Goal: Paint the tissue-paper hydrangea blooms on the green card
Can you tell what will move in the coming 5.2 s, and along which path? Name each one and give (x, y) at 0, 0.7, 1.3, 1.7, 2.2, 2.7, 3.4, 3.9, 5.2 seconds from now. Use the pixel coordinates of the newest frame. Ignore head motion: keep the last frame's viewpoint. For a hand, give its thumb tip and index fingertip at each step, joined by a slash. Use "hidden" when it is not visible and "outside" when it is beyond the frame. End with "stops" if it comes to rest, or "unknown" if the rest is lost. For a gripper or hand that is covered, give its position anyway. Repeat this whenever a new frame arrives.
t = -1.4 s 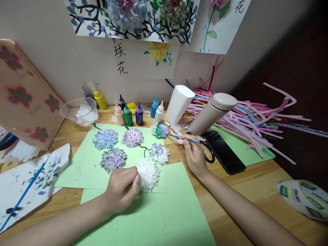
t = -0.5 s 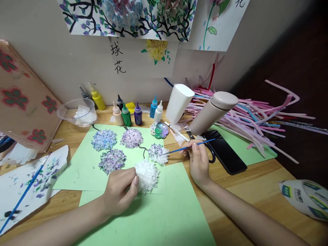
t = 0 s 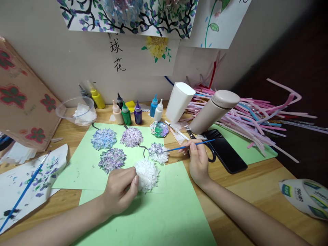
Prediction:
thin blue paintbrush: (189, 146) (194, 148) (191, 137) (187, 136) (198, 149) (198, 150) (198, 154) (198, 149) (195, 142)
right hand: (194, 144)/(188, 146) (196, 146)/(189, 148) (192, 137)/(183, 138) (191, 138)/(183, 138) (203, 148)/(195, 150) (200, 149)/(193, 152) (200, 154)/(191, 156) (201, 149)/(193, 152) (201, 141)/(193, 142)

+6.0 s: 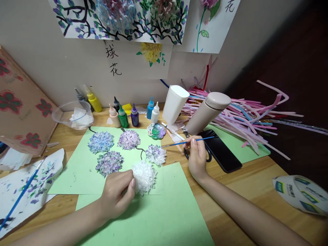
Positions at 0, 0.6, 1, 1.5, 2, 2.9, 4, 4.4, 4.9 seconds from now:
thin blue paintbrush: (188, 141) (188, 144) (190, 144) (187, 138) (183, 138) (193, 147) (189, 141) stops
right hand: (194, 140)/(188, 143) (193, 142)/(186, 146) (194, 142)/(187, 145) (189, 138)/(180, 138) (186, 139)/(177, 139) (197, 146)/(188, 149) (195, 139)/(187, 142) stops

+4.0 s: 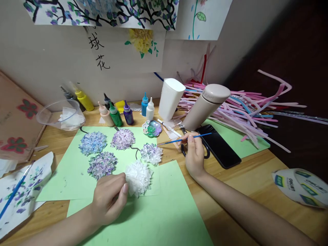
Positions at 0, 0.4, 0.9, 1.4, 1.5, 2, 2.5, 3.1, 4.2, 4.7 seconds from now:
thin blue paintbrush: (185, 139) (185, 138) (184, 139) (182, 135) (182, 134) (179, 136) (162, 119) stops
left hand: (124, 182)/(119, 202) (124, 183)/(120, 204) (124, 184)/(119, 204) (130, 205)/(128, 222) (132, 210)/(130, 225) (151, 230)/(163, 208) (151, 222)/(163, 198) (148, 217)/(161, 199) (148, 218)/(166, 209) (148, 221)/(164, 209)
right hand: (191, 136)/(184, 140) (191, 136)/(183, 140) (191, 136)/(183, 140) (185, 137)/(178, 134) (184, 137)/(177, 133) (184, 137)/(176, 136) (165, 115)/(161, 122) (161, 115)/(159, 123) (162, 116)/(159, 123) (160, 117)/(158, 125)

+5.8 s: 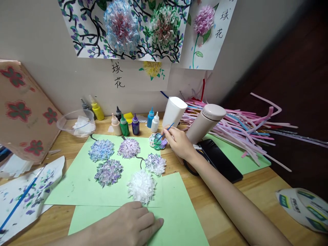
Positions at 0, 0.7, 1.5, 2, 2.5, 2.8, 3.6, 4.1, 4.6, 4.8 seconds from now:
thin blue paintbrush: (166, 132) (168, 131) (168, 130) (167, 131) (167, 133) (168, 130) (168, 132) (210, 165) (198, 167) (196, 165)
right hand: (165, 130)/(163, 137) (166, 129)/(164, 136) (168, 128)/(164, 135) (167, 129)/(164, 135) (168, 129)/(164, 136) (167, 130)/(164, 137) (167, 129)/(165, 136) (211, 163)/(200, 160) (198, 167)/(192, 167) (197, 166)/(191, 165)

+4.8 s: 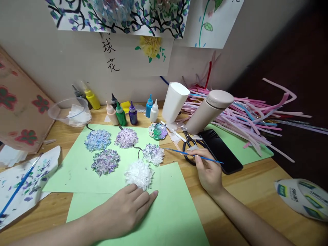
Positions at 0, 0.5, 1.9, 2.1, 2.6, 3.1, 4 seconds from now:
thin blue paintbrush: (195, 156) (198, 158) (180, 141) (178, 140) (184, 139) stops
right hand: (196, 157)/(189, 155) (199, 158)/(192, 156) (182, 143)/(175, 142) (181, 143)/(175, 142) (185, 141)/(178, 140) stops

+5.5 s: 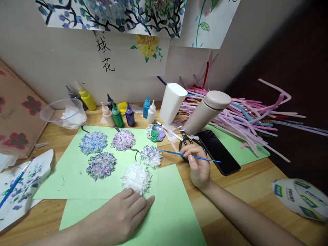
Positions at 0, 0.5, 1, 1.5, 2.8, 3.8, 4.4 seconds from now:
thin blue paintbrush: (192, 156) (192, 158) (198, 153) (189, 151) (193, 151) (181, 146) (184, 146)
right hand: (190, 155)/(186, 157) (189, 156)/(183, 157) (196, 151)/(191, 153) (190, 147)/(185, 151) (194, 149)/(189, 154) (182, 147)/(172, 142) (187, 146)/(177, 144)

